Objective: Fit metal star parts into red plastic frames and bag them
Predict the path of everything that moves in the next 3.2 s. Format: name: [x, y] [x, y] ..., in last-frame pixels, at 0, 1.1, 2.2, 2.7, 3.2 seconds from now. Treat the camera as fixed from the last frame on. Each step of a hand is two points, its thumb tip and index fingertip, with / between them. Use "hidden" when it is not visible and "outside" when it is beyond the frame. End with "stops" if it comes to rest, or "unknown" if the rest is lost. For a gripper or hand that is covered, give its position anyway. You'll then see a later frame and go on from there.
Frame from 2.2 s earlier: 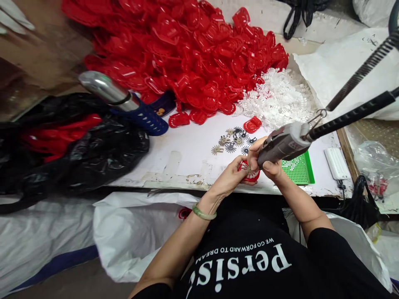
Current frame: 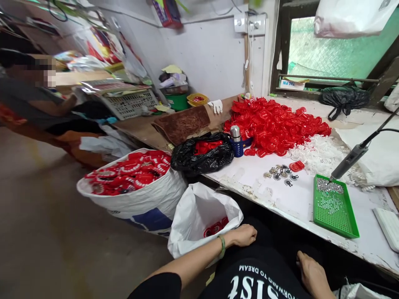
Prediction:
left hand: [252, 240]/[253, 244] [249, 178]/[249, 177] [256, 181]/[257, 176] [276, 183]/[280, 176] [270, 172]/[277, 173]
right hand: [303, 263]/[296, 261] [304, 227]/[299, 225] unknown

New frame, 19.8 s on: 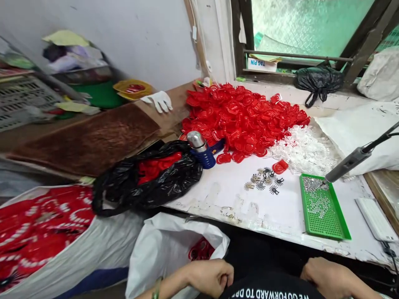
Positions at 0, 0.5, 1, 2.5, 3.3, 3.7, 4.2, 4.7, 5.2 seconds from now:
red plastic frame: [280, 167] [280, 167] [280, 167] [243, 202] [247, 189] [242, 192] [252, 191] [257, 194] [258, 198]
white star part: hidden hidden hidden hidden hidden [290, 158] [266, 184] [258, 198] [262, 204]

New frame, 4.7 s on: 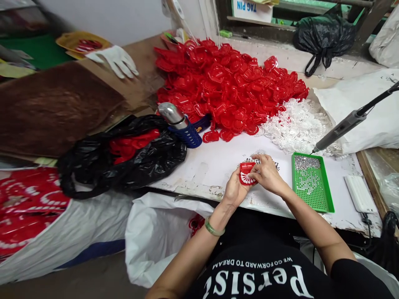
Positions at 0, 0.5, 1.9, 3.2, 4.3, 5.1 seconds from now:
red plastic frame: [247, 173] [248, 176] [235, 182] hidden [258, 187] [258, 191]
white star part: [247, 177] [250, 184] [235, 185] hidden hidden hidden
black metal star part: hidden hidden hidden [273, 165] [261, 192] [261, 193]
left hand: [241, 166]/[251, 164] [252, 178]/[252, 172] [235, 184]/[236, 180] unknown
right hand: [248, 174]/[251, 176] [251, 180]/[253, 176] [263, 152]/[260, 146] [273, 163]/[273, 162] [258, 183]/[259, 185] [258, 184]/[258, 185]

